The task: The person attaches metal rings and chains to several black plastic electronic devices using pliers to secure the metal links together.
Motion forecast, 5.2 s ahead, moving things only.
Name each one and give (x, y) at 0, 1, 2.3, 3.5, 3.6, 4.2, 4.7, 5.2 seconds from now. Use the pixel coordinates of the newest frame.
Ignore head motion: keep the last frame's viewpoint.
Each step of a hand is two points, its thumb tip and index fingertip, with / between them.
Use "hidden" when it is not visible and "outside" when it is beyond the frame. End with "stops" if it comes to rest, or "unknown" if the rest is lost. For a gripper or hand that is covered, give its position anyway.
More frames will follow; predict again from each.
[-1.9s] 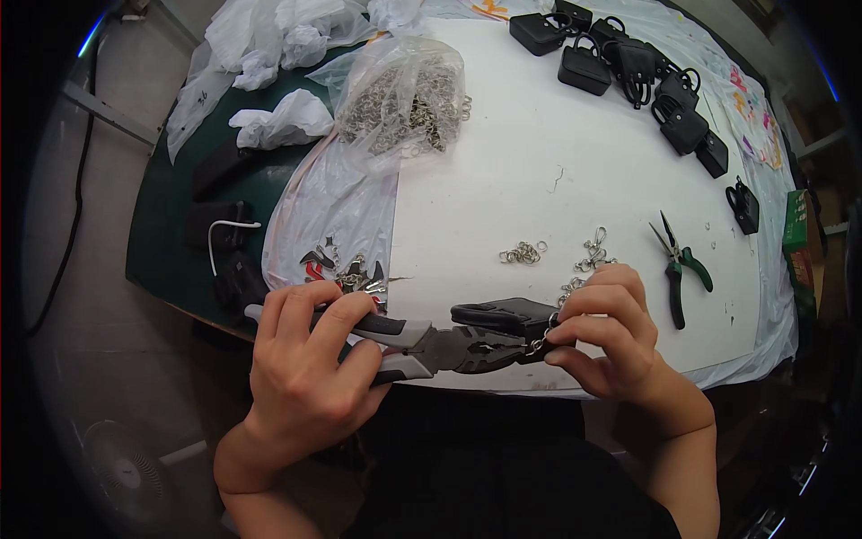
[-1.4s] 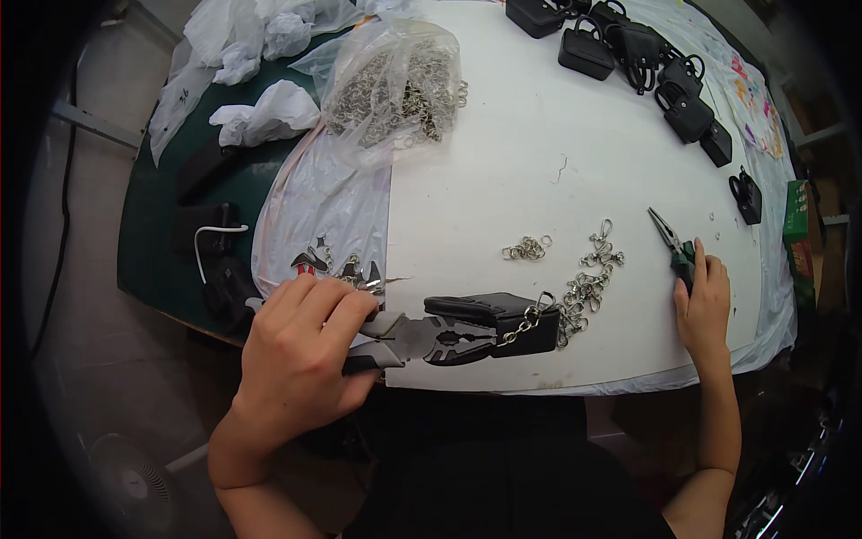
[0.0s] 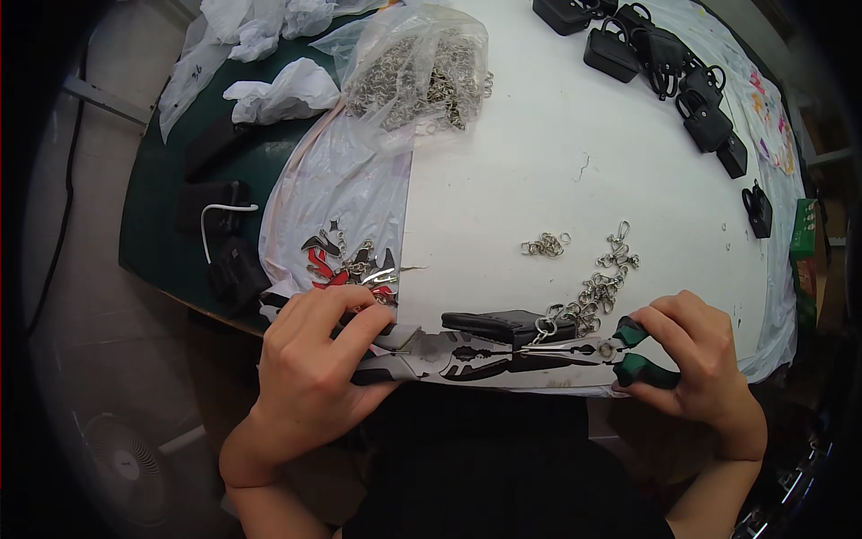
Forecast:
grey-handled combination pliers: (415, 354) (457, 360) stops
green-handled needle-nose pliers: (614, 350) (688, 257) stops
black miniature handbag: (509, 331) (493, 296) (486, 298) (486, 298) (486, 298) (471, 277) (486, 319) (482, 314)
high-heel shoe charm with chain: hidden hidden (408, 253) (449, 281) (519, 251) hidden hidden hidden
small metal jump ring: hidden hidden (520, 252) (501, 265) hidden hidden hidden hidden
left hand: (396, 363)/(379, 320) (459, 320)/(472, 269) (380, 252)/(366, 245) (433, 303)/(426, 274) (417, 291)/(408, 264) (433, 302)/(447, 268) (477, 297)/(487, 275) (476, 288)/(473, 262)
right hand: (622, 383)/(640, 318) (673, 277)/(691, 241) (529, 275)/(527, 253) (511, 280)/(512, 263) (548, 257)/(554, 238) (532, 326)/(529, 311) (511, 314)/(510, 302) (498, 298)/(495, 277)

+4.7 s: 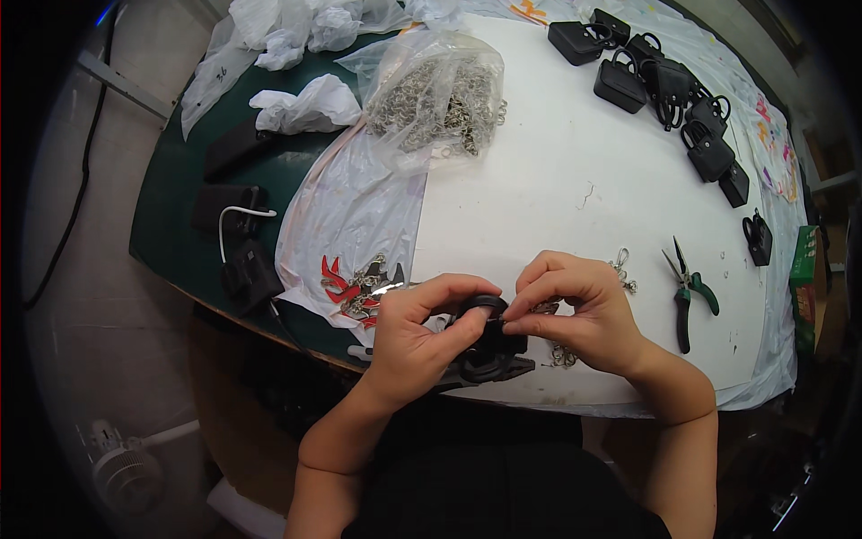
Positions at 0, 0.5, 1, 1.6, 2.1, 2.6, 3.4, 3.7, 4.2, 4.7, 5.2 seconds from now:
black miniature handbag: (488, 334) (484, 329) (498, 338) (490, 337) (496, 331) (490, 327) (510, 318) (539, 316) (534, 343) (532, 350) (540, 339)
high-heel shoe charm with chain: hidden hidden hidden (517, 301) (510, 304) (516, 334) hidden hidden hidden hidden hidden
left hand: (480, 313)/(491, 292) (480, 305)/(479, 280) (488, 325)/(489, 292) (488, 317)/(490, 286) (483, 336)/(500, 316) (491, 342)/(489, 341) (447, 390)/(435, 356) (425, 400)/(418, 371) (433, 412)/(397, 384) (425, 414)/(398, 381) (417, 395)/(391, 374)
right hand: (511, 331)/(511, 318) (500, 315)/(498, 295) (500, 320)/(513, 299) (508, 313)/(504, 294) (527, 328)/(527, 316) (517, 349)/(513, 320) (536, 350)/(546, 341) (566, 349)/(578, 343) (556, 389)/(568, 376) (556, 401)/(560, 385) (549, 393)/(558, 373)

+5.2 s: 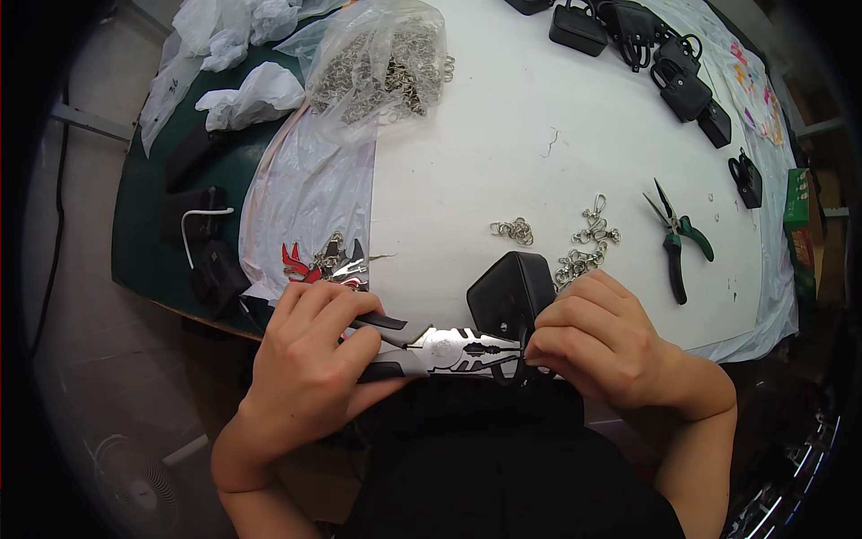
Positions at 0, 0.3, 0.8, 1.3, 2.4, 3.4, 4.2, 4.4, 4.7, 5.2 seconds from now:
grey-handled combination pliers: (424, 352) (405, 332) (385, 326) (383, 338) (389, 333) (431, 351) stops
green-handled needle-nose pliers: (675, 229) (675, 229) (689, 234) (589, 333) (597, 333) (585, 282) (680, 220) stops
black miniature handbag: (512, 303) (494, 289) (476, 279) (475, 290) (479, 276) (457, 281) (456, 297) (438, 293) (381, 319) hidden
high-heel shoe charm with chain: hidden (537, 318) (524, 307) (527, 319) (539, 312) (497, 293) (462, 328) (450, 334) (401, 375) hidden
left hand: (391, 377)/(356, 358) (376, 353)/(359, 303) (359, 340)/(339, 291) (354, 347)/(340, 298) (372, 343)/(349, 293) (464, 290)/(451, 259) (406, 314)/(407, 274) (404, 343)/(393, 294) (351, 399)/(334, 344) (251, 421)/(229, 397)
right hand: (531, 362)/(536, 339) (679, 259)/(703, 207) (691, 277)/(698, 240) (608, 363)/(624, 283) (595, 358)/(616, 300) (590, 317)/(601, 258) (499, 234)/(500, 222) (501, 240)/(510, 231) (523, 236)/(538, 231) (565, 187)/(579, 185)

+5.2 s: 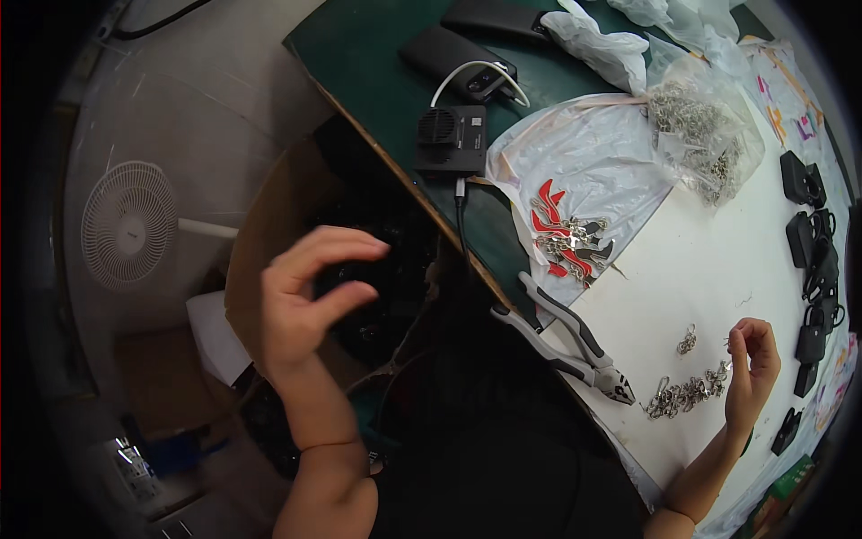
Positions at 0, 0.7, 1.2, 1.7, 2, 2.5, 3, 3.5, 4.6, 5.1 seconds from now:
black miniature handbag: (800, 240) (800, 240) (800, 240) (799, 233) (789, 231) (704, 315) (656, 333) (649, 342) (677, 343) (639, 365)
small metal jump ring: hidden hidden hidden (711, 340) (718, 352) (731, 377) (697, 395) (682, 390) hidden hidden
left hand: (375, 297)/(373, 255) outside unknown
right hand: (730, 333)/(737, 340) (705, 342)/(711, 342) (697, 342)/(699, 332) (701, 356)/(705, 352) (720, 354)/(719, 348) (732, 384)/(735, 375) (691, 400)/(708, 393) (676, 397)/(692, 388) (685, 374)/(695, 376) (653, 376)/(675, 376)

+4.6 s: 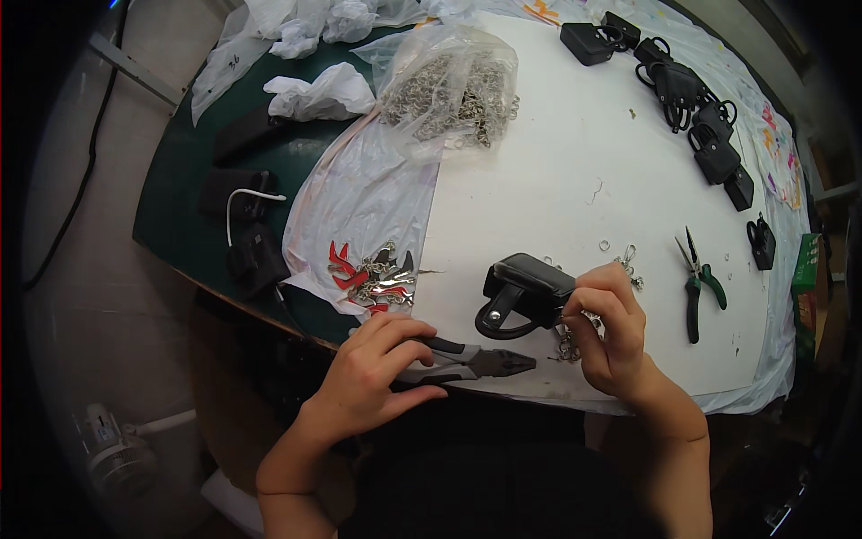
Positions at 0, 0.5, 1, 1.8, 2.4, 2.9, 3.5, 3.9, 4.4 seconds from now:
grey-handled combination pliers: (455, 361) hidden hidden (485, 357) hidden hidden hidden (457, 363) (411, 386)
black miniature handbag: (529, 290) (489, 338) (470, 335) (488, 307) (521, 310) (523, 311) (525, 312) (520, 330) (545, 309)
silver clasp with short chain: hidden hidden hidden (619, 269) (564, 340) (549, 331) (545, 332) hidden hidden
small metal jump ring: hidden hidden (496, 342) (490, 319) (538, 325) (543, 330) hidden hidden hidden
left hand: (437, 390)/(429, 354) (511, 352)/(492, 322) (499, 365)/(488, 338) (488, 341)/(475, 318) (524, 345)/(524, 320) (529, 351)/(527, 328) (527, 348)/(531, 323) (466, 391)/(449, 348) (408, 403)/(380, 387)
right hand: (563, 308)/(567, 306) (519, 337)/(532, 325) (503, 350)/(514, 335) (623, 268)/(628, 265) (565, 338)/(573, 322) (560, 335)/(566, 317) (556, 346)/(565, 327) (553, 333)/(563, 320) (576, 325)/(588, 317)

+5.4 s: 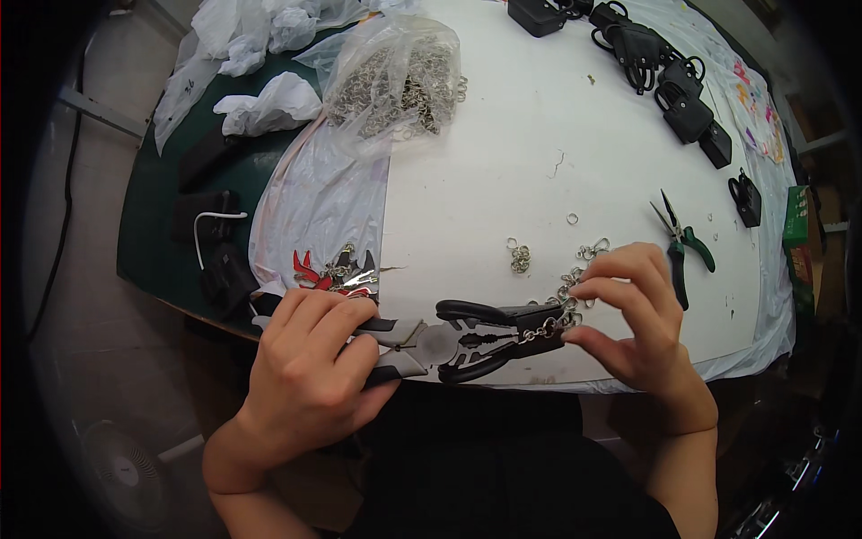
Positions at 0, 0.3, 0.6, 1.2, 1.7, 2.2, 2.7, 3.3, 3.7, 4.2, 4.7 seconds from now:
grey-handled combination pliers: (418, 348) (399, 331) (389, 331) (382, 337) (375, 337) (390, 337) (448, 366) (438, 362) stops
green-handled needle-nose pliers: (679, 239) (684, 243) (685, 245) (607, 336) (592, 341) (594, 333) (631, 306) (668, 232) stops
black miniature handbag: (509, 334) (492, 321) (493, 320) (478, 321) (466, 326) (479, 329) (525, 291) (460, 276) stops
high-heel shoe charm with chain: hidden hidden hidden hidden hidden hidden hidden hidden hidden (370, 279) (361, 251)
silver clasp with short chain: (547, 329) (529, 317) (527, 319) (525, 324) (531, 321) (535, 314) (513, 296) (490, 278) (497, 278) hidden hidden
small metal jump ring: (523, 338) (503, 324) (499, 327) (493, 332) hidden hidden hidden hidden hidden hidden hidden
small metal jump ring: hidden hidden hidden hidden hidden hidden hidden hidden (504, 241) (533, 241) (481, 287)
left hand: (379, 381)/(362, 355) (369, 355)/(362, 313) (362, 349)/(363, 303) (357, 352)/(351, 312) (346, 351)/(344, 294) (358, 357)/(362, 307) (453, 387)/(434, 346) (458, 302)/(445, 249) (324, 292)/(294, 234) (364, 297)/(356, 276) (350, 254)/(354, 236)
right hand: (564, 326)/(585, 289) (671, 273)/(700, 232) (676, 274)/(682, 250) (606, 361)/(634, 278) (586, 389)/(608, 306) (593, 374)/(615, 298) (626, 346)/(650, 275) (664, 250)/(683, 214) (518, 250)/(517, 239) (541, 246)/(540, 234) (489, 294)/(486, 277)

